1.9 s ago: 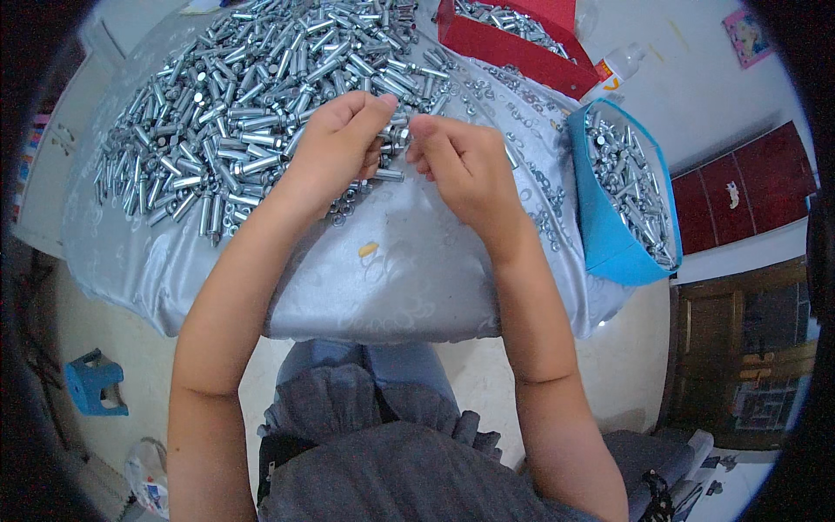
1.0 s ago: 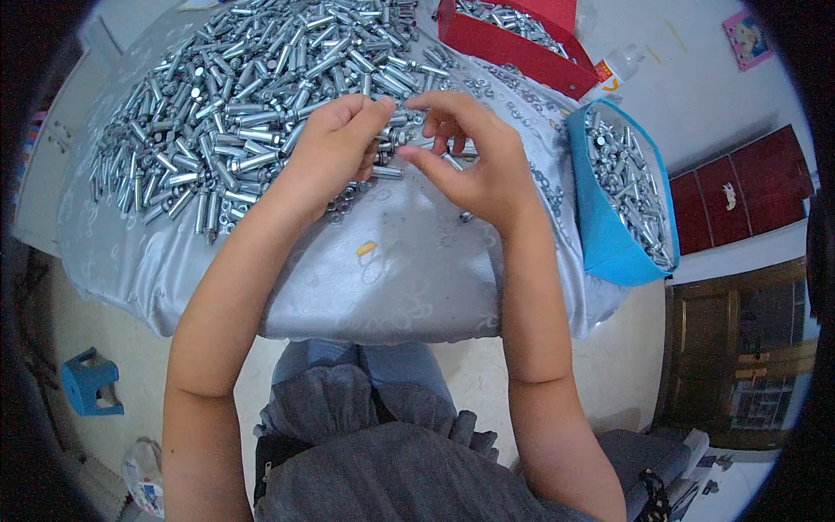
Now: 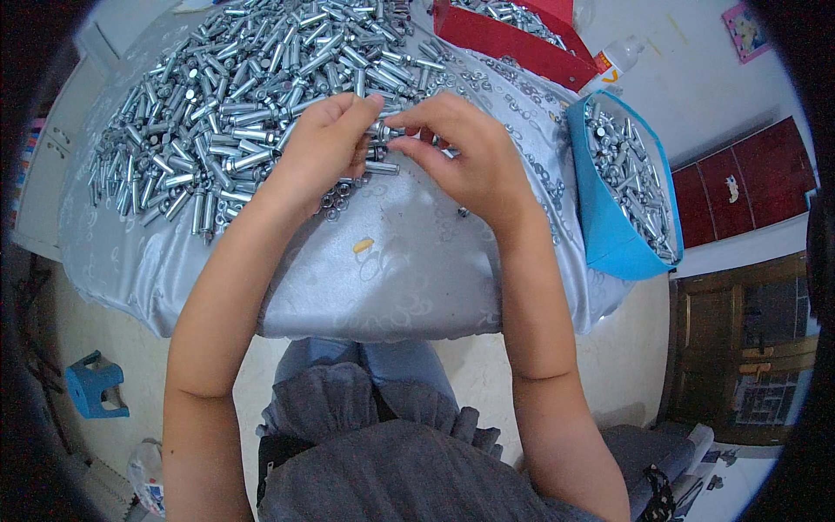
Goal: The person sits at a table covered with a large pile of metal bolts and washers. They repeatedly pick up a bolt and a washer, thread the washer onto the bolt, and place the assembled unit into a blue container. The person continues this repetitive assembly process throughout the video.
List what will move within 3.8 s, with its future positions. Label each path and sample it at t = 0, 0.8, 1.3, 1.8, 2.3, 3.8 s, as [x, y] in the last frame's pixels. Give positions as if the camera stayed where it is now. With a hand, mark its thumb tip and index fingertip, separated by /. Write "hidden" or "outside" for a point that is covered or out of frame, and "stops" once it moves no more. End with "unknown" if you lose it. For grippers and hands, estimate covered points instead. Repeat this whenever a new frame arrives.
steel expansion bolt: [377, 132] [387, 124] [411, 182] hidden hidden hidden
steel bolt sleeve: hidden hidden [482, 201] [477, 201] [473, 157] [474, 116]
left hand: [379, 98]/[372, 125] [385, 90]/[372, 115] [371, 144]/[411, 171] [246, 45]/[302, 48] [259, 88]/[263, 72] [245, 52]/[255, 44]
right hand: [398, 145]/[411, 126] [403, 102]/[414, 163] [564, 73]/[542, 87] [479, 213]/[473, 194] [451, 174]/[450, 161] [451, 136]/[452, 125]

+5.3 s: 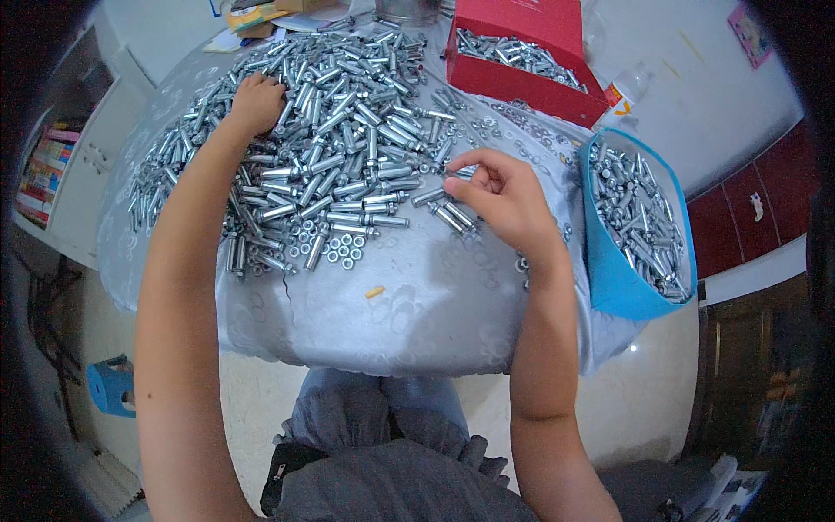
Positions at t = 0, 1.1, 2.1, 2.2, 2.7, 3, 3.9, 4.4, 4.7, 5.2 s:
steel bolt sleeve: [459, 174] [431, 169] [412, 181] [410, 181] [404, 178] hidden hidden hidden hidden hidden
steel expansion bolt: hidden [399, 117] [418, 163] [418, 162] [421, 158] [423, 171] [376, 144] [346, 126] [352, 129] [378, 149]
left hand: [277, 99]/[280, 90] [396, 123]/[408, 110] [416, 147]/[430, 193] [425, 151]/[427, 196] [425, 142]/[424, 184] [426, 154]/[414, 181] [381, 127]/[377, 143] [351, 110]/[353, 128] [357, 114]/[357, 132] [389, 133]/[386, 149]
right hand: [453, 188]/[454, 177] [440, 169]/[438, 157] [437, 171]/[436, 159] [428, 177]/[429, 160] [448, 169]/[446, 151] [448, 164]/[444, 151] [438, 193]/[450, 192] [428, 192]/[434, 180] [423, 190]/[432, 181] [433, 175]/[441, 168]

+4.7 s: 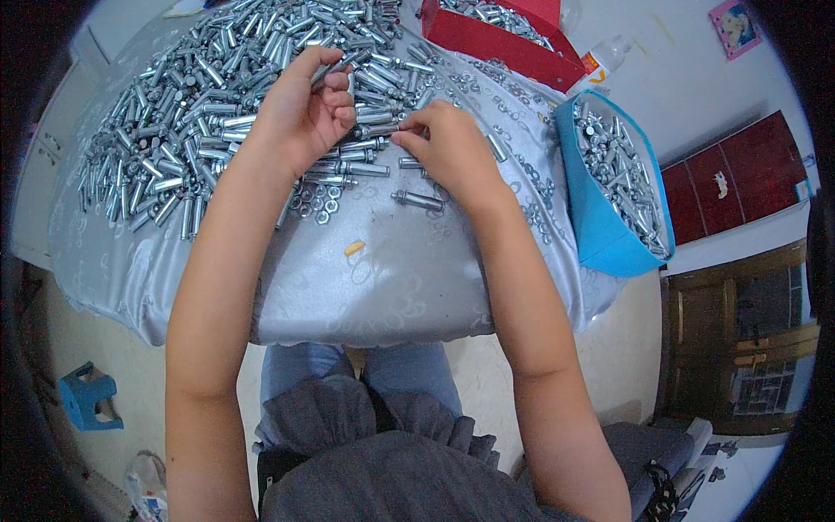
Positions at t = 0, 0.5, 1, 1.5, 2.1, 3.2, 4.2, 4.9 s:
steel expansion bolt: [331, 68] [359, 90] [407, 105] [403, 102] [417, 96] [386, 86] [409, 119] [424, 118]
small steel washer: hidden [406, 121] [421, 104] [420, 98] [480, 62] hidden hidden hidden
small steel washer: hidden hidden hidden hidden hidden [446, 92] [419, 118] [435, 115]
left hand: [338, 52]/[337, 71] [373, 72]/[368, 90] [406, 94]/[399, 111] [405, 84]/[400, 101] [411, 72]/[415, 99] [386, 74]/[386, 84] [412, 105]/[409, 118] [416, 99]/[418, 112]
right hand: [402, 140]/[411, 132] [413, 123]/[421, 118] [427, 90]/[424, 98] [426, 95]/[422, 90] [482, 79]/[485, 65] [448, 95]/[453, 92] [429, 118]/[422, 110] [445, 111]/[435, 105]

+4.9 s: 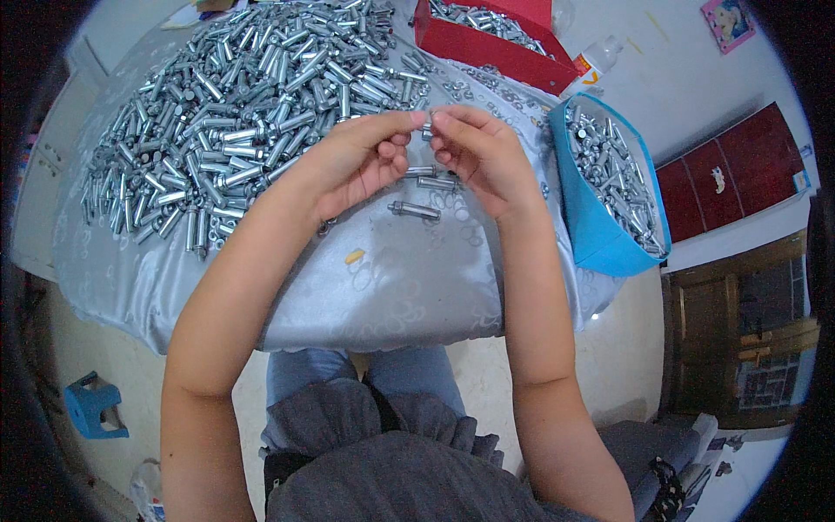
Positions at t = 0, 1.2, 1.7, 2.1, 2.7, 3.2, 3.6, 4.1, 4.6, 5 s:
steel expansion bolt: [419, 128] [363, 80] [371, 84] [389, 105] [396, 113] [409, 109] [408, 115] [400, 123] stops
steel hex nut: hidden [326, 234] [329, 241] [418, 108] [413, 108] [429, 107] [421, 115] [390, 194] stops
left hand: [411, 110]/[412, 123] [358, 66]/[375, 65] [364, 68]/[378, 76] [382, 77]/[398, 94] [392, 84]/[401, 107] [405, 85]/[403, 106] [401, 90]/[401, 113] [394, 104]/[401, 125] [397, 107]/[399, 127] [398, 111]/[398, 129]
right hand: [439, 121]/[430, 115] [346, 237]/[333, 226] [339, 248]/[331, 227] [417, 126]/[423, 105] [422, 124]/[422, 98] [433, 119]/[433, 98] [427, 123]/[430, 121] [418, 132]/[417, 114] [424, 137]/[419, 117] [425, 143]/[422, 121]

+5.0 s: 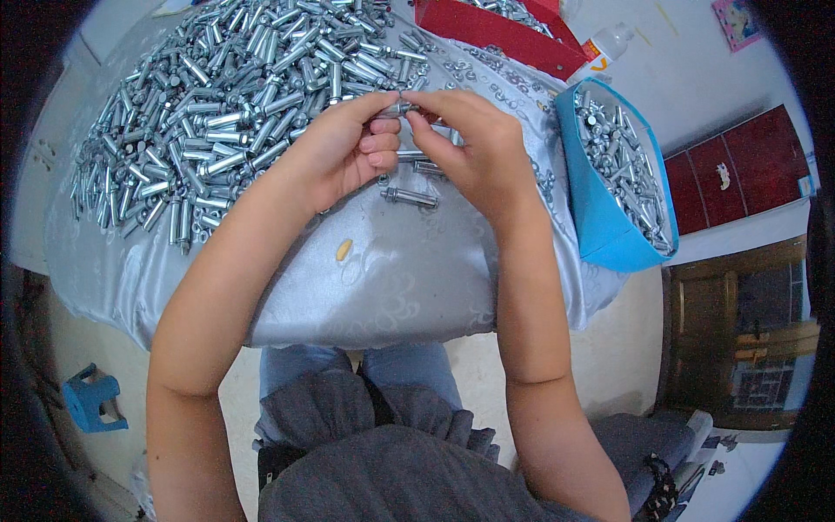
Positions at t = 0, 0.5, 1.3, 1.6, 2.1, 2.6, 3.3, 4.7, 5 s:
steel expansion bolt: [395, 110] [393, 102] [403, 110] [402, 111] [394, 109] [363, 88] [361, 93] [391, 121] [394, 110]
steel hex nut: [384, 181] [384, 181] [384, 181] [384, 181] [384, 181] [384, 181] [382, 148] [406, 121] [409, 100]
left hand: [392, 90]/[392, 110] [387, 86]/[376, 109] [400, 88]/[390, 113] [399, 91]/[390, 114] [394, 88]/[393, 112] [367, 68]/[354, 94] [364, 75]/[347, 98] [396, 100]/[390, 118] [390, 91]/[398, 110]
right hand: [421, 125]/[418, 101] [428, 109]/[421, 90] [434, 108]/[425, 98] [436, 108]/[425, 96] [419, 118]/[418, 96] [397, 168]/[417, 159] [387, 159]/[396, 149] [415, 122]/[403, 107] [415, 106]/[415, 90]

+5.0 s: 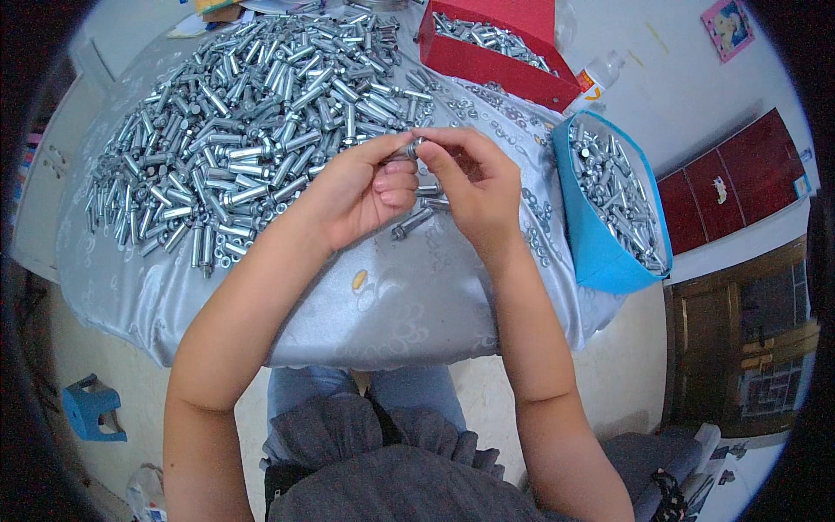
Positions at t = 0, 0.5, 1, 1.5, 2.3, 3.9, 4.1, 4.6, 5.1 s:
steel expansion bolt: [404, 153] [397, 155] [400, 158] [401, 158] [402, 162] [450, 284] hidden hidden hidden
left hand: [400, 134]/[408, 152] [395, 137]/[403, 152] [397, 139]/[396, 157] [401, 138]/[396, 155] [402, 142]/[401, 158] [451, 242]/[463, 254] [338, 78]/[408, 103] [353, 89]/[362, 101] [244, 112]/[238, 85]
right hand: [424, 150]/[423, 135] [418, 164]/[429, 136] [425, 172]/[433, 150] [430, 183]/[434, 154] [427, 179]/[428, 144] [550, 117]/[530, 138] [561, 120]/[543, 137] [497, 176]/[500, 158] [491, 176]/[487, 163]

